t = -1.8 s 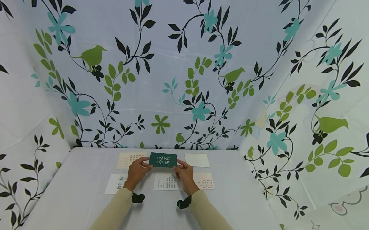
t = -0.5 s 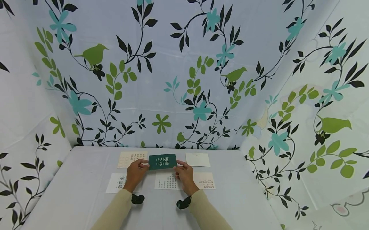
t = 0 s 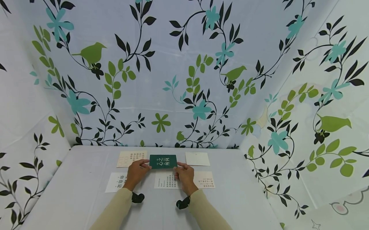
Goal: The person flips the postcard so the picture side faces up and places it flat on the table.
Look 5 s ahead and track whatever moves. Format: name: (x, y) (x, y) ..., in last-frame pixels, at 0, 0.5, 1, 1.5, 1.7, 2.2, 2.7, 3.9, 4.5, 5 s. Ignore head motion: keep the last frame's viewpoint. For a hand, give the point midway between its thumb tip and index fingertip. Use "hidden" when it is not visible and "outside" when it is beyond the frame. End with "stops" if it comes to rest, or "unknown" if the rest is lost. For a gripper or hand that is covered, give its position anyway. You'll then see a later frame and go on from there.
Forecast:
left hand: (147, 164) (148, 164) (150, 163) (151, 163) (153, 162) (160, 161) (165, 160) (174, 160) stops
right hand: (173, 165) (174, 166) (175, 165) (177, 164) (178, 163) (184, 161) (189, 160) (195, 161) stops

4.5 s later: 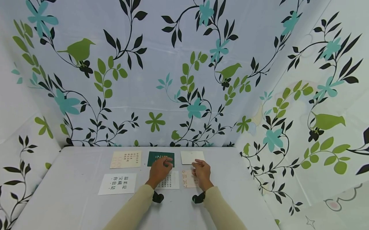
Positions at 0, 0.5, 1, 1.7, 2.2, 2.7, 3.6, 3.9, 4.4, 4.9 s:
left hand: (170, 161) (171, 161) (173, 160) (174, 162) (174, 162) (174, 162) (176, 163) (176, 161) stops

